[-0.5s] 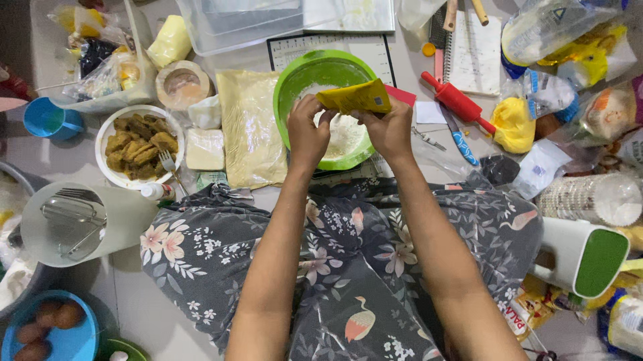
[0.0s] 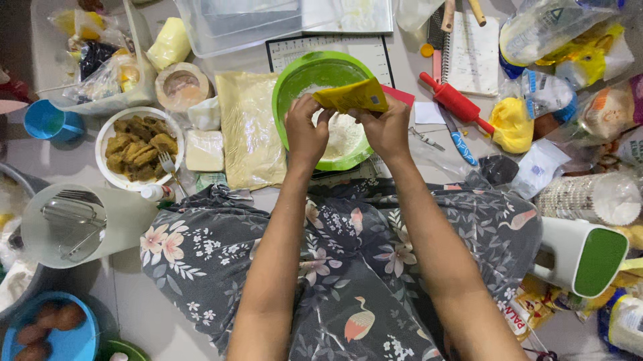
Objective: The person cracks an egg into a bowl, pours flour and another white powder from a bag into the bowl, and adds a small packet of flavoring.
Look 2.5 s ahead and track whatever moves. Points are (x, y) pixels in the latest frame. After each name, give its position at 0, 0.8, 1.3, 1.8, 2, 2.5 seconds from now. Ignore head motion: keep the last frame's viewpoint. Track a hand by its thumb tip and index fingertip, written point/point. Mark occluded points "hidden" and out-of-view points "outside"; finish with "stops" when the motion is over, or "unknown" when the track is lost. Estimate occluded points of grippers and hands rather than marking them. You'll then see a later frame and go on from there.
small yellow flavoring packet: (354, 97) (353, 98) (356, 97) (372, 97) (362, 102) (338, 216)
left hand: (337, 109)/(333, 108) (337, 110)/(335, 110) (338, 109)/(335, 108) (300, 126)/(299, 114) (290, 150)/(288, 140) (326, 208)/(329, 203)
right hand: (354, 109)/(357, 103) (355, 111)/(358, 106) (357, 110)/(359, 106) (370, 109)/(371, 108) (370, 120)/(369, 118) (350, 219)/(339, 215)

